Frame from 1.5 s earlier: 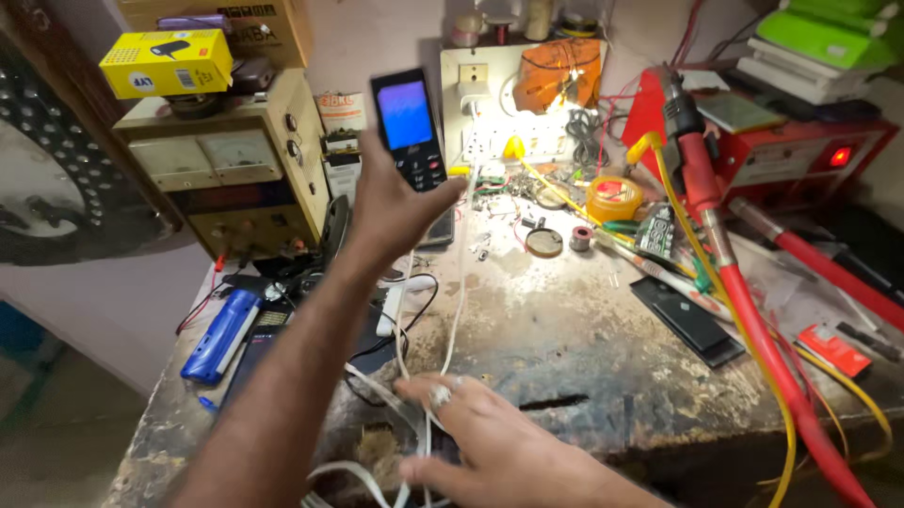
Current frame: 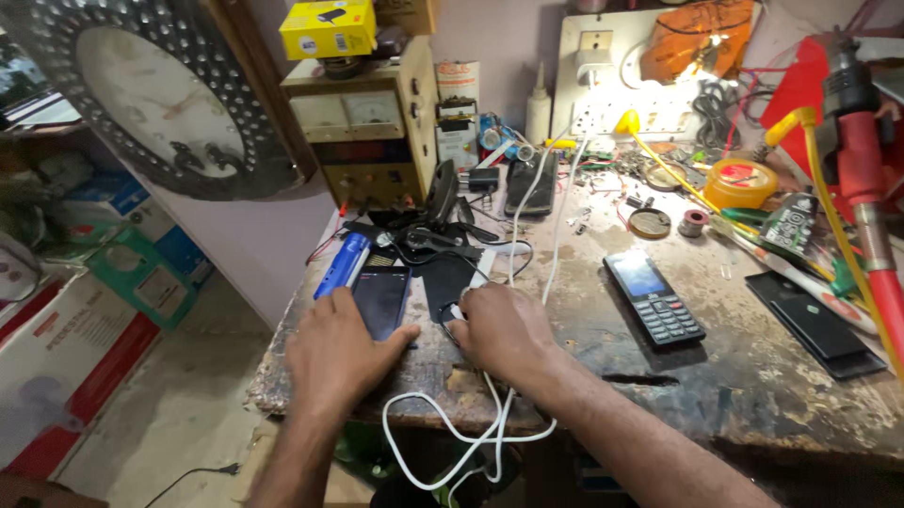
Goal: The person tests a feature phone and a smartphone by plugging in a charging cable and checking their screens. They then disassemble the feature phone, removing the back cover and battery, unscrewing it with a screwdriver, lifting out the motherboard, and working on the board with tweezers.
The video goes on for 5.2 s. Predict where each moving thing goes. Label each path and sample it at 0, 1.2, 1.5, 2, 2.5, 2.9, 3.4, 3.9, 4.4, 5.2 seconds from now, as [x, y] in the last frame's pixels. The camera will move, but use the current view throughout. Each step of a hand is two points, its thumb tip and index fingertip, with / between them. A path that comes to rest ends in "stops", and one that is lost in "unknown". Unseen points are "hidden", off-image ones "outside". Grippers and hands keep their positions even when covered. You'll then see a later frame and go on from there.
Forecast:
blue touchscreen smartphone: [379, 302] [417, 258] [419, 257] [403, 256] [412, 258] [398, 253] [408, 254] [424, 260] [410, 244] [405, 234]
white charging cable: [497, 402] [507, 388] [507, 387] [499, 382] [500, 386] [503, 382] [495, 385] [502, 385] [502, 389] [481, 401]
left hand: [415, 329]/[345, 304] [335, 269]/[399, 222] [335, 266]/[402, 217] [297, 252]/[410, 210] [307, 262]/[424, 217] [298, 253]/[403, 210] [311, 251]/[405, 213] [340, 254]/[441, 226] [331, 242]/[421, 210] [336, 220]/[441, 198]
right hand: [455, 321]/[468, 321] [451, 323]/[469, 281] [454, 317]/[469, 282] [484, 294]/[459, 275] [462, 317]/[458, 290] [498, 283]/[476, 271] [474, 308]/[473, 290] [476, 301]/[471, 297] [473, 300]/[473, 292] [476, 288]/[467, 288]

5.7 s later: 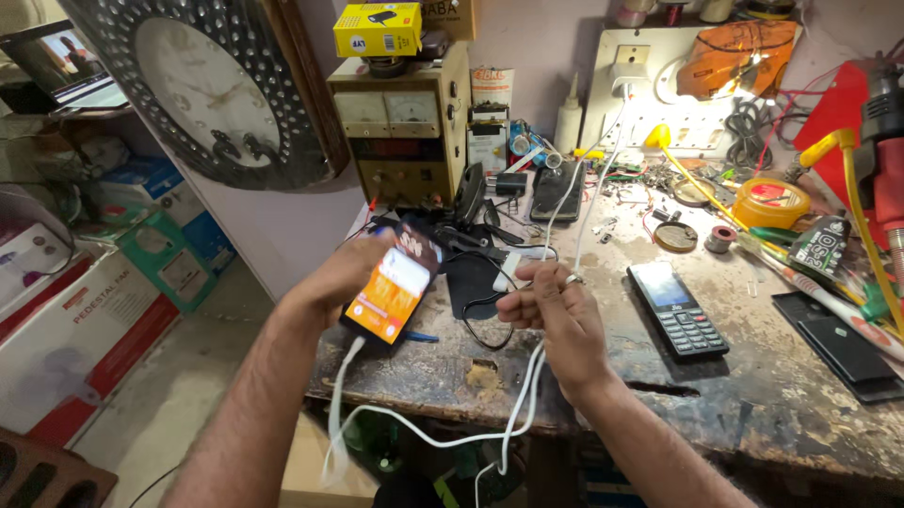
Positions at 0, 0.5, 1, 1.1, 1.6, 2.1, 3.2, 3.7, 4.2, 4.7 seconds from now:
black feature phone: [677, 309] [677, 309] [698, 299] [707, 291] [690, 278] [697, 228] [661, 237] [605, 203] [633, 225] [654, 246]
blue touchscreen smartphone: [393, 286] [410, 306] [388, 307] stops
white charging cable: [459, 440] [513, 412] [539, 313] [484, 416] [473, 361] stops
flat black phone battery: hidden hidden hidden hidden hidden [671, 266] [707, 273] [696, 320] [754, 344] [797, 350]
left hand: [395, 231]/[415, 253] [427, 261]/[398, 262] [571, 423]/[586, 349] [523, 386]/[533, 324] [614, 291]/[602, 269] [649, 259]/[656, 222] [682, 302]/[714, 244] [641, 243]/[597, 171] [646, 273]/[615, 214] [637, 272]/[625, 228]
right hand: [547, 271]/[517, 280] [640, 310]/[651, 291] [638, 363]/[685, 295] [622, 358]/[672, 276] [656, 327]/[699, 285] [711, 289]/[697, 266] [733, 251]/[702, 241] [696, 323]/[686, 296] [758, 373]/[764, 358] [786, 265]/[771, 248]

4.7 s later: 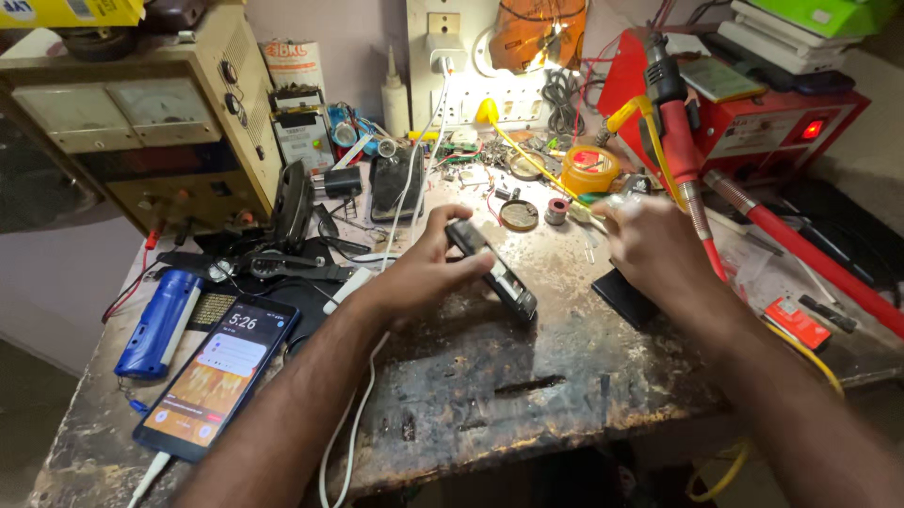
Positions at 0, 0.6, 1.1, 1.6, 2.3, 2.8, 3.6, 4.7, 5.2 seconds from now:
black feature phone: [493, 271] [489, 287] [489, 286] [483, 289] [481, 282] stops
green precision screwdriver: hidden hidden [583, 193] [551, 215] [548, 216] [531, 228] [573, 205] [537, 224] [548, 222]
left hand: [494, 259]/[476, 214] [471, 323]/[458, 256] [471, 322]/[457, 254] [472, 327]/[453, 252] [477, 325]/[472, 252] [474, 324]/[474, 263] [472, 313]/[475, 251] [473, 315]/[470, 260] [474, 312]/[470, 253]
right hand: [606, 223]/[593, 210] [600, 218]/[587, 201] [588, 185]/[580, 155] [549, 225]/[559, 173] [548, 237]/[558, 178] [528, 257]/[539, 199] [570, 224]/[595, 162] [531, 246]/[547, 194] [550, 236]/[552, 203]

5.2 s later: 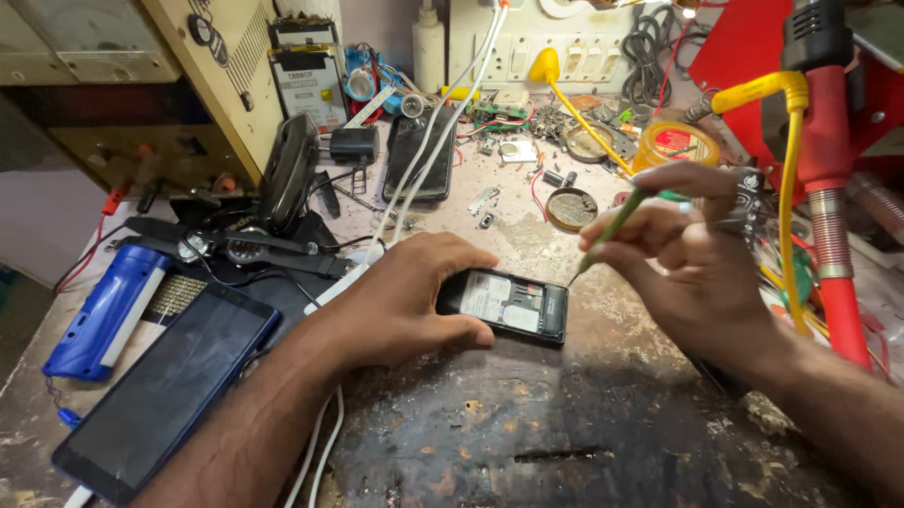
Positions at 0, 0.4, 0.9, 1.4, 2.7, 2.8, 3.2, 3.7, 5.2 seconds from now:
green precision screwdriver: [609, 234] [594, 281] [599, 278] [591, 279] [572, 316] [573, 325] [566, 323] [566, 325] [611, 255]
right hand: [607, 252]/[619, 208] [597, 311]/[627, 241] [594, 315]/[638, 239] [582, 324]/[620, 244] [580, 363]/[596, 300] [577, 358]/[595, 304] [577, 369]/[585, 310] [573, 372]/[587, 311] [597, 288]/[653, 227]

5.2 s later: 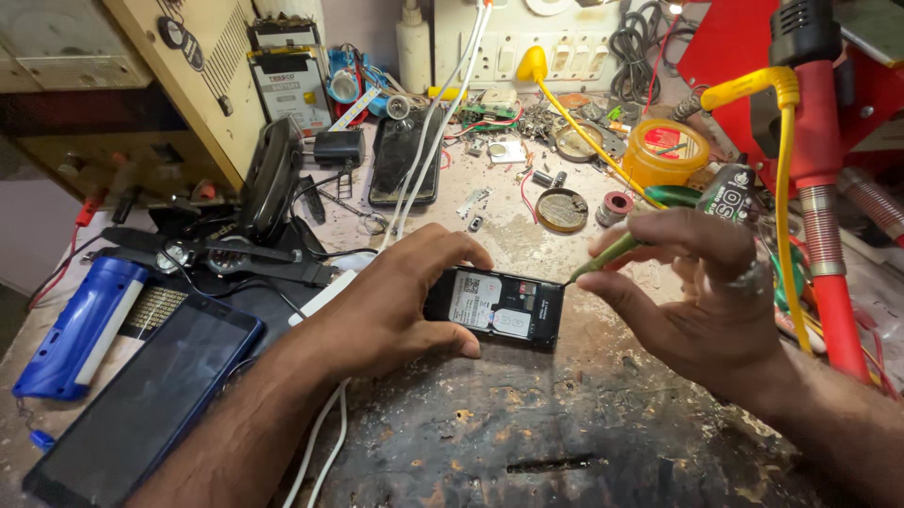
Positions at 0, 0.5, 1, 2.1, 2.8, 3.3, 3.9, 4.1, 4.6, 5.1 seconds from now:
black feature phone: [494, 306] [497, 307] [478, 285] [479, 370] [498, 328] [514, 330] stops
green precision screwdriver: [605, 255] [601, 262] [626, 239] [583, 271] [569, 289] [572, 292] [582, 302] [568, 310] [571, 306] [565, 311]
left hand: [474, 357]/[484, 266] [482, 358]/[495, 264] [473, 261]/[456, 209] [508, 357]/[503, 292] [511, 372]/[520, 266] [503, 366]/[523, 292] [526, 386]/[526, 319] [521, 379]/[521, 322] stops
right hand: [591, 289]/[647, 226] [589, 295]/[631, 226] [620, 266]/[681, 185] [583, 299]/[614, 223] [561, 332]/[586, 252] [562, 330]/[577, 263] [568, 341]/[593, 271] [578, 344]/[590, 270] [581, 338]/[602, 272] [579, 344]/[584, 273]

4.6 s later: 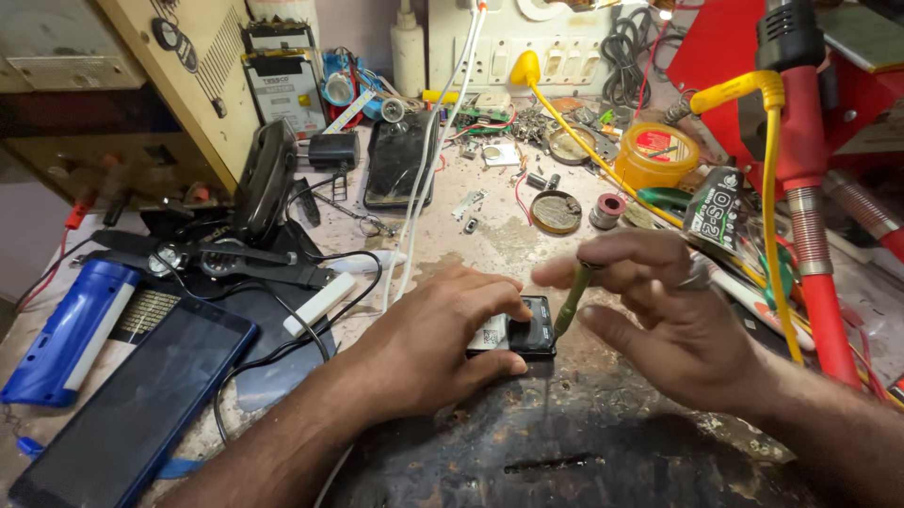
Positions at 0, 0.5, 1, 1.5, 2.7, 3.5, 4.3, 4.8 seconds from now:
green precision screwdriver: [571, 301] [564, 306] [586, 280] [606, 256] [569, 264] [576, 264] [581, 264] [574, 258]
left hand: [520, 377]/[515, 323] [525, 379]/[519, 322] [520, 382]/[522, 324] [508, 387]/[528, 332] [516, 394]/[527, 326] [522, 394]/[523, 326] [506, 393]/[527, 316] [487, 395]/[525, 329]
right hand: [581, 332]/[601, 266] [578, 339]/[583, 267] [589, 301]/[613, 228] [603, 284]/[652, 211] [561, 299]/[586, 234] [570, 288]/[596, 221] stops

